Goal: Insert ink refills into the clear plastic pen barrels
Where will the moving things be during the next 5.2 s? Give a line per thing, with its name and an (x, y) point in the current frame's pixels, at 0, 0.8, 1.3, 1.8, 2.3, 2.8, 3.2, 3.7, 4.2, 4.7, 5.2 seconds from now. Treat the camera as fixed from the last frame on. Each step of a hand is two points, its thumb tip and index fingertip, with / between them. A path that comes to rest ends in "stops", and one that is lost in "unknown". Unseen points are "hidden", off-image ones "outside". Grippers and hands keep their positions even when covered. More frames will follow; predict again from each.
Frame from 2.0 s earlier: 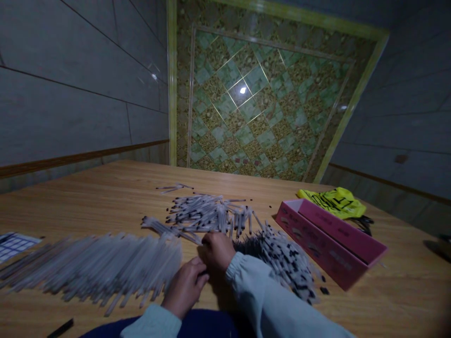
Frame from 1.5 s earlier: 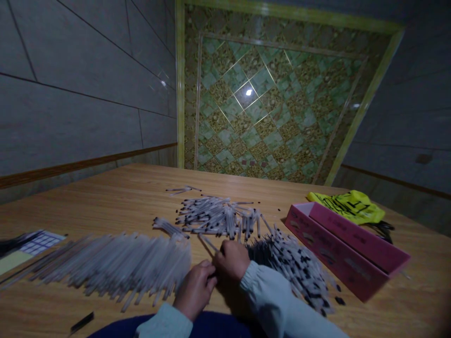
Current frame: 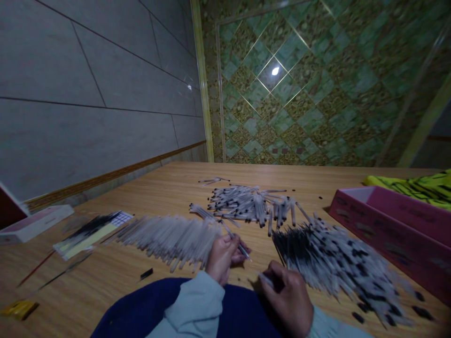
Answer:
clear plastic pen barrel: (236, 241) (254, 276) (247, 244) (245, 245) (244, 246) (244, 246) (244, 246) (243, 246) (245, 248) (236, 243) (238, 247)
left hand: (241, 236)/(241, 243) (257, 264)/(265, 262) (251, 249)/(251, 246) (251, 248)/(250, 248) (250, 248)/(247, 250) (250, 248)/(247, 252) (250, 249)/(247, 251) (251, 248)/(247, 251) (252, 249)/(249, 254) (243, 241)/(240, 247) (239, 236)/(236, 240)
right hand: (259, 278)/(269, 290) (277, 255)/(271, 257) (273, 256)/(268, 269) (269, 259)/(267, 271) (267, 263)/(267, 274) (265, 266)/(267, 271) (265, 267)/(267, 267) (263, 268)/(264, 271) (262, 268)/(267, 276) (282, 259)/(279, 267) (256, 295)/(259, 297)

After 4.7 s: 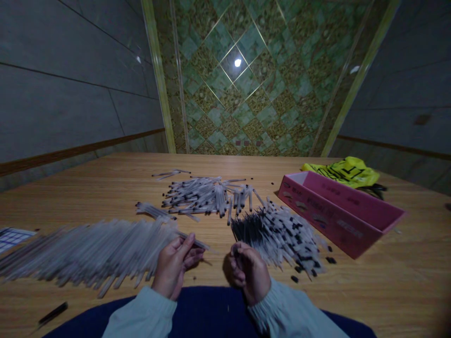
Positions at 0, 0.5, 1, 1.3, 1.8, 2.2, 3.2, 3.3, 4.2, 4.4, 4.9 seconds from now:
clear plastic pen barrel: (190, 240) (192, 244) (153, 234) hidden hidden hidden hidden hidden hidden hidden hidden
clear plastic pen barrel: (192, 217) (192, 217) (192, 217) (192, 217) (192, 217) (190, 217) (189, 251) (195, 251) (199, 245) stops
thin black ink refill: hidden (207, 277) (233, 226) (236, 238) hidden hidden hidden hidden hidden hidden hidden
left hand: (198, 236)/(196, 244) (193, 233)/(192, 236) (159, 233)/(153, 232) (179, 235)/(177, 233) (200, 245)/(202, 248) (199, 248)/(204, 251) (208, 247)/(210, 233) (211, 250)/(213, 235) (205, 242)/(204, 243) stops
right hand: (237, 246)/(234, 254) (211, 291)/(214, 290) (242, 244)/(241, 247) (270, 236)/(272, 238) (282, 212)/(283, 210) (203, 225)/(200, 223) (220, 252)/(220, 253) (223, 248)/(222, 252) (214, 264)/(217, 269) (215, 266)/(217, 268) (214, 258)/(214, 279)

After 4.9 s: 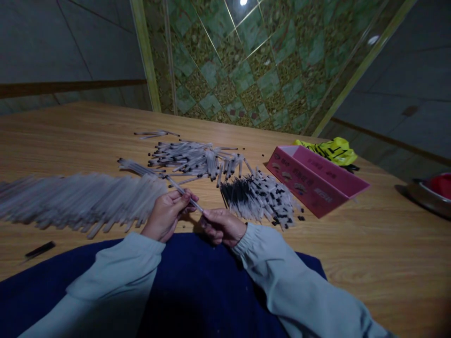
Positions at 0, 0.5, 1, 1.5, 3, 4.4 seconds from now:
clear plastic pen barrel: (187, 196) (185, 195) (187, 196) (195, 215) (188, 195) (189, 195)
left hand: (194, 195)/(192, 196) (193, 195)/(192, 196) (190, 192)/(190, 196) (200, 207)/(202, 202) (193, 193)/(195, 195) (193, 195)/(196, 197)
right hand: (204, 210)/(202, 226) (203, 209)/(199, 230) (199, 219)/(205, 230) (222, 196)/(219, 199) (213, 205)/(211, 213) (210, 208)/(211, 214)

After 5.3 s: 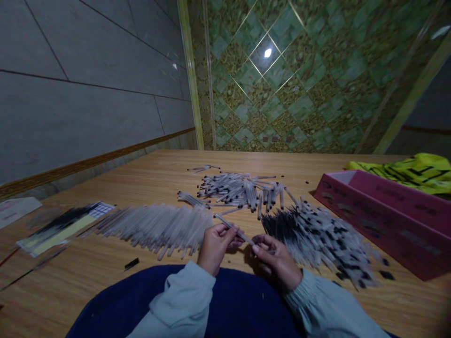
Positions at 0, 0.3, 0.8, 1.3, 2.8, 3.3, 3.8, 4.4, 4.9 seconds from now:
clear plastic pen barrel: (235, 230) (232, 228) (233, 229) (215, 220) hidden (176, 217) hidden hidden hidden
clear plastic pen barrel: (229, 212) (229, 212) (229, 212) (229, 212) (229, 212) (229, 212) (229, 212) (229, 212) (220, 214)
thin black ink refill: hidden hidden hidden (238, 236) (272, 233) hidden hidden hidden hidden
left hand: (238, 227)/(239, 230) (234, 225)/(236, 228) (237, 227)/(238, 230) (217, 217)/(219, 219) unknown
right hand: (254, 246)/(255, 247) (261, 239)/(258, 246) (255, 244)/(255, 253) (263, 255)/(264, 260) (270, 228)/(275, 234) (242, 269)/(246, 269) unknown

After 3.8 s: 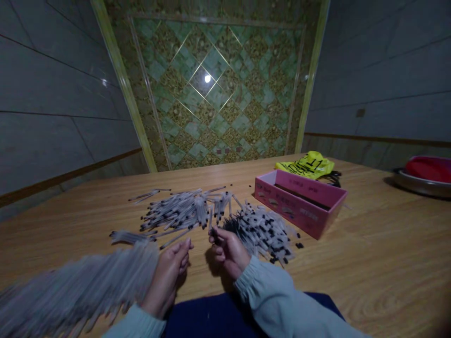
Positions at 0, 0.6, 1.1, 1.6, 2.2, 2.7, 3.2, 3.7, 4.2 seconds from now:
clear plastic pen barrel: (175, 238) (175, 238) (167, 244) (191, 219) (189, 253) (179, 249) (177, 252) stops
left hand: (190, 239)/(192, 249) (196, 248)/(199, 258) unknown

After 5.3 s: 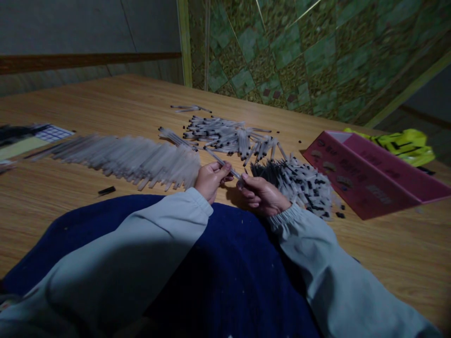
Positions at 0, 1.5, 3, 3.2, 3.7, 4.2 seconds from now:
clear plastic pen barrel: (225, 166) (228, 166) (234, 188) (232, 192) (225, 165) (223, 164)
left hand: (235, 163)/(232, 170) (238, 169)/(235, 172) (236, 189)/(237, 195) (234, 185)/(242, 183) (232, 168)/(233, 169) (232, 168)/(233, 170)
right hand: (243, 174)/(240, 189) (243, 180)/(237, 189) (261, 168)/(254, 168) (258, 168)/(252, 172) (252, 172)/(244, 183) (243, 178)/(242, 186)

